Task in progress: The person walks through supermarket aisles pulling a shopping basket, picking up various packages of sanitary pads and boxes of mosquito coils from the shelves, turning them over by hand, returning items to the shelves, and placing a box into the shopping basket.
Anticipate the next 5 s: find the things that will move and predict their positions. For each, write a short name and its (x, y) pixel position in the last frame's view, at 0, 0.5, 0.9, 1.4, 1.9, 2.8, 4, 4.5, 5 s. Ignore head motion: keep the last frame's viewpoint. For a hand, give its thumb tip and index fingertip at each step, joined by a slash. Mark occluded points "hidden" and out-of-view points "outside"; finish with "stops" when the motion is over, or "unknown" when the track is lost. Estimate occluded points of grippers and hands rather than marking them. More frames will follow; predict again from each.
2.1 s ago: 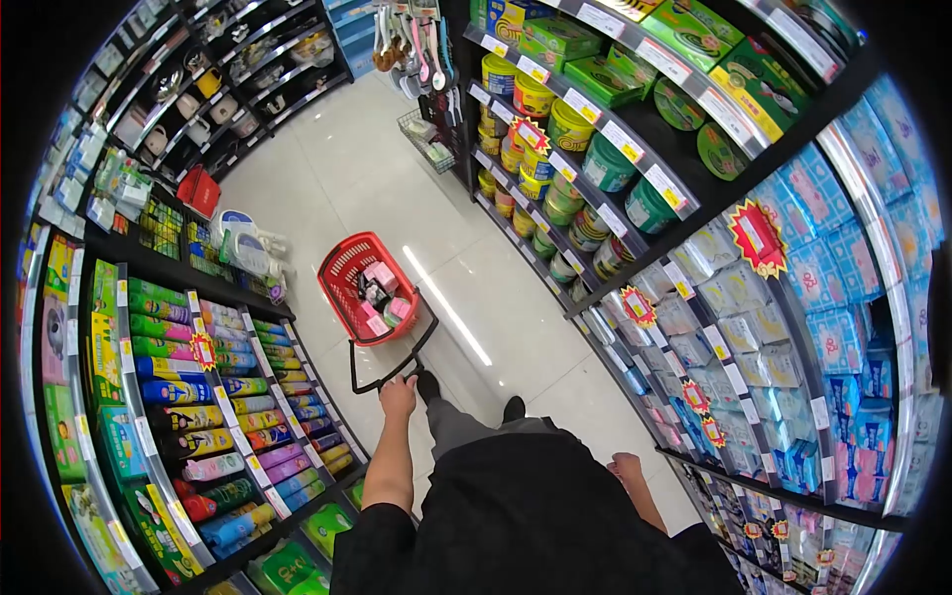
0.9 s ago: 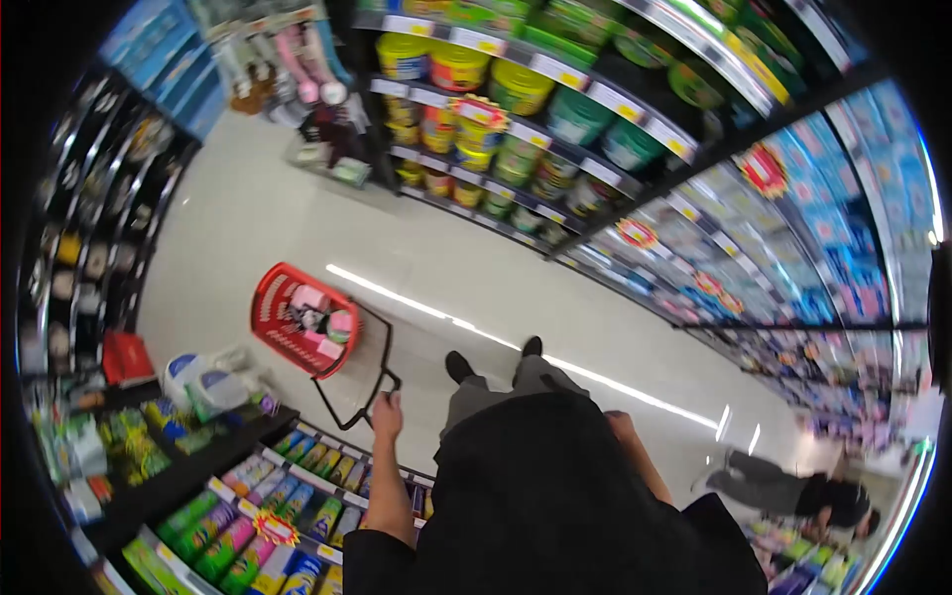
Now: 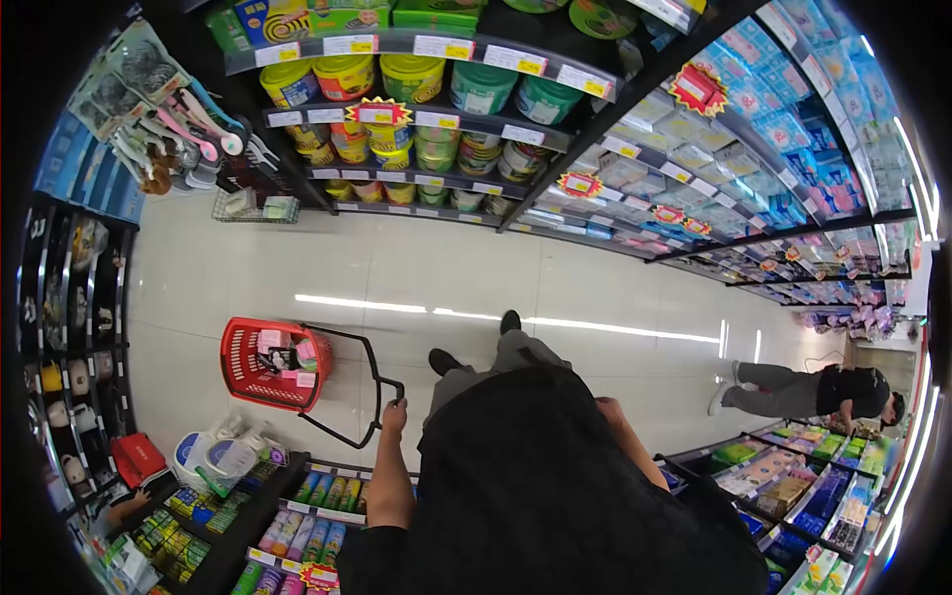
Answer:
green mosquito coil box: (437, 15) (437, 15) (437, 15) (437, 15) (433, 12) (461, 2) (466, 381) (444, 451) (462, 426)
left hand: (403, 398)/(397, 400) (404, 392)/(391, 394) (416, 249)/(406, 245) (430, 60)/(409, 54) (419, 13)/(381, 15) (448, 1)/(431, 12) (460, 430)/(439, 413) (445, 429)/(482, 408) (434, 440)/(445, 420)
right hand: (592, 403)/(588, 402) (593, 330)/(589, 331) (544, 143)/(540, 137) (521, 113)/(515, 112) (465, 7)/(475, 7) outside/(492, 4) (515, 376)/(483, 354) (533, 488)/(500, 488) (533, 469)/(494, 440)

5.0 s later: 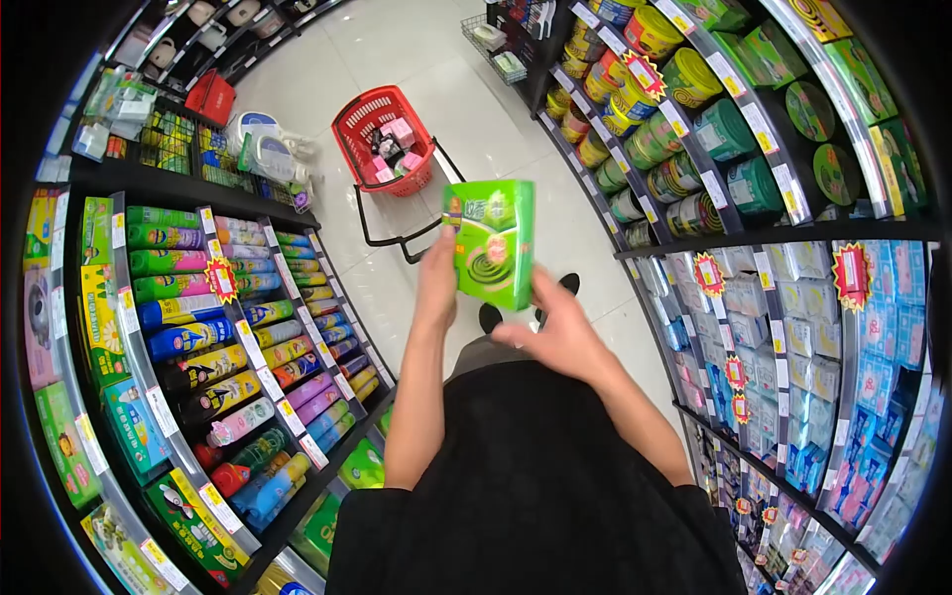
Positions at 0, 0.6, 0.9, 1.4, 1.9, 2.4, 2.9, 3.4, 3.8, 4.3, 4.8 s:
green mosquito coil box: (489, 244) (512, 275) (511, 284) (671, 151) (751, 62) (738, 58) (739, 59) (747, 63) stops
left hand: (455, 234)/(477, 239) (474, 270)/(475, 254) (470, 282)/(471, 259) (628, 145)/(613, 129) (749, 68)/(729, 56) (746, 59)/(718, 43) (602, 99)/(594, 97) (475, 240)/(460, 238) (440, 261)/(424, 246) (447, 257)/(434, 253) (472, 220)/(456, 235)
right hand: (502, 323)/(510, 259) (561, 269)/(557, 259) (568, 285)/(564, 265) (711, 186)/(703, 181) (787, 74)/(781, 79) (750, 78)/(770, 74) (747, 76)/(771, 74) (757, 85)/(775, 81) (683, 198)/(685, 192) (676, 345)/(670, 350) (641, 371)/(638, 380)

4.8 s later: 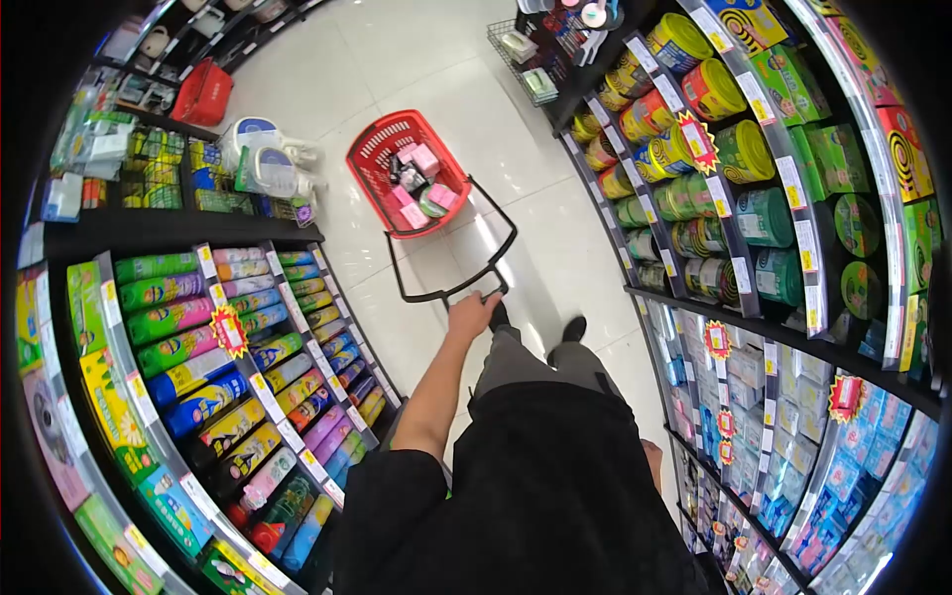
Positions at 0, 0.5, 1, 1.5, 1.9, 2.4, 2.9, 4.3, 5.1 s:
red wheeled shopping basket: (408, 173) (442, 207) (453, 229) (451, 235) (464, 243) (475, 270) (477, 294) (537, 370) (541, 380)
left hand: (499, 295)/(480, 302) (543, 346)/(535, 334) (546, 392)/(519, 387) (532, 401)/(514, 397) (548, 395)/(529, 392) (552, 430)/(541, 418) (539, 460)/(525, 452) (593, 497)/(581, 485) (645, 522)/(643, 509)
right hand: (641, 442)/(637, 451) (671, 441)/(668, 440) (679, 463)/(675, 463) (683, 454)/(680, 456) (677, 461)/(673, 463) (661, 478)/(657, 474) (630, 531)/(630, 530) (697, 521)/(693, 518) (699, 542)/(699, 536)

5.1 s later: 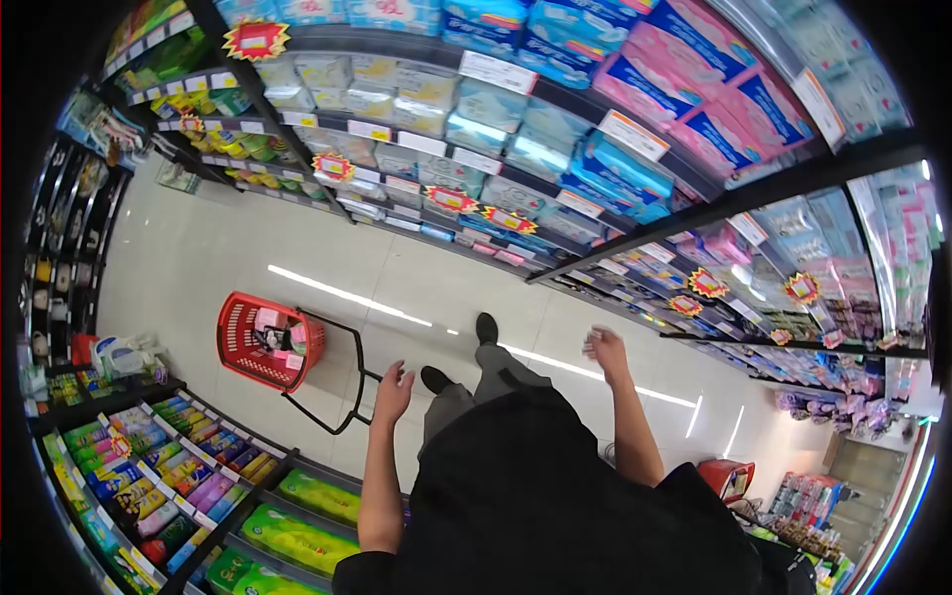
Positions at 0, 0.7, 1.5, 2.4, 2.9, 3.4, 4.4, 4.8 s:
blue sanitary pad pack: (626, 168) (627, 180) (533, 266) (544, 255) (494, 269) (502, 243) (559, 249) (601, 226)
left hand: (412, 373)/(402, 361) (612, 183)/(601, 144) (494, 249)/(472, 243) (500, 249)/(485, 239) (479, 245)/(524, 220) (445, 236)/(422, 218) (523, 248)/(492, 217) (586, 218)/(547, 212)
right hand: (590, 335)/(590, 329) (644, 208)/(666, 192) (591, 246)/(571, 233) (599, 264)/(587, 226) (560, 356)/(546, 303) (564, 306)/(567, 227) (581, 279)/(595, 220) (646, 232)/(629, 232)

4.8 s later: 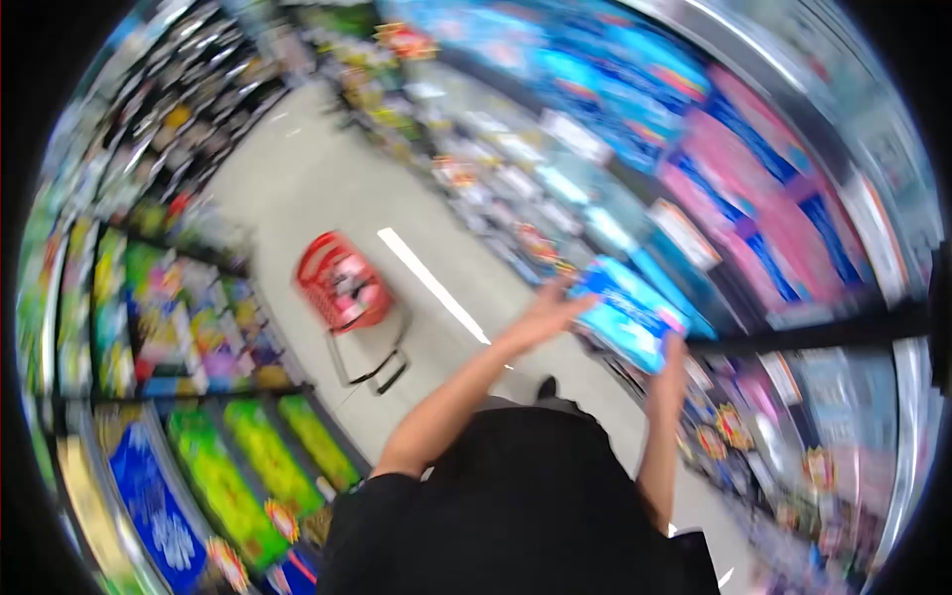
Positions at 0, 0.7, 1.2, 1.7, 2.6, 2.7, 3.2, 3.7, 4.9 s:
red wheeled shopping basket: (342, 283) (342, 283) (342, 283) (331, 282) (328, 282) (329, 284) (341, 291) (358, 297) (368, 312)
blue sanitary pad pack: (628, 314) (673, 274) stops
left hand: (598, 295)/(581, 279) (645, 259)/(639, 231) (569, 280)/(566, 258) (393, 374)/(384, 359) (377, 348)/(369, 360) (373, 342)/(366, 356) (403, 351)/(397, 356) (430, 353)/(421, 352) (431, 394)/(415, 404)
right hand: (672, 338)/(661, 334) (691, 304)/(712, 294) (683, 319)/(709, 312) (591, 359)/(605, 343) (573, 383)/(583, 369) (571, 383)/(580, 370) (570, 421)/(581, 411) (574, 451)/(586, 445) (614, 470)/(621, 464)

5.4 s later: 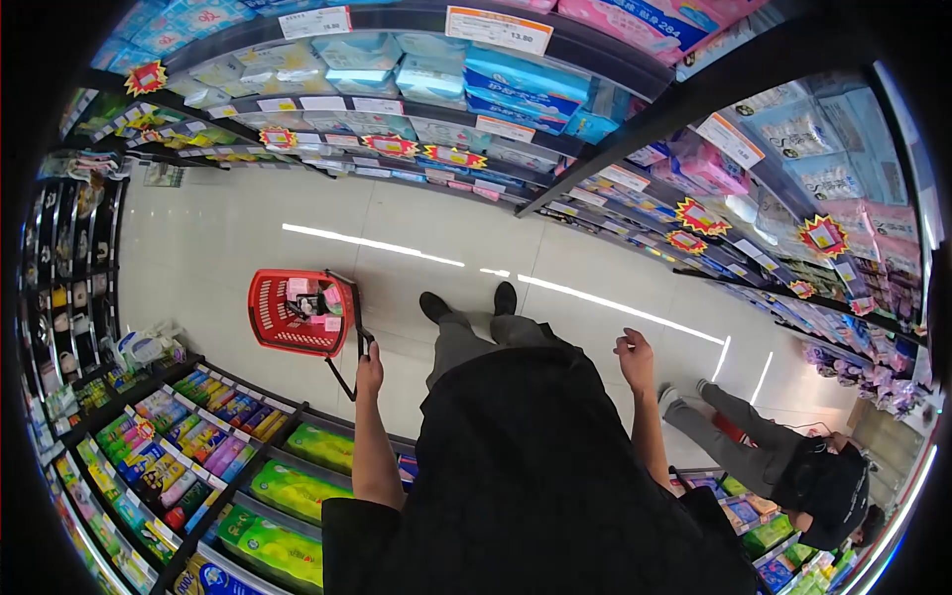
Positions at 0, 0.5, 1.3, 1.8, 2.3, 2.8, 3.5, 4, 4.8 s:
red wheeled shopping basket: (300, 311) (323, 318) (330, 327) (327, 345) (341, 353) (381, 349) (394, 336) (407, 333) (478, 333)
left hand: (373, 344)/(374, 361) (417, 356)/(410, 373) (410, 373)/(408, 385) (420, 412)/(423, 420) (428, 418)/(428, 425) (464, 388)/(450, 390) (459, 349)/(450, 346) (481, 324)/(474, 326) (558, 360)/(547, 361)
right hand: (623, 340)/(627, 329) (638, 334)/(642, 324) (641, 332)/(643, 321) (626, 400)/(631, 388) (641, 406)/(646, 395) (688, 338)/(688, 328) (689, 346)/(690, 337) (713, 339)/(715, 329) (797, 299)/(806, 287)

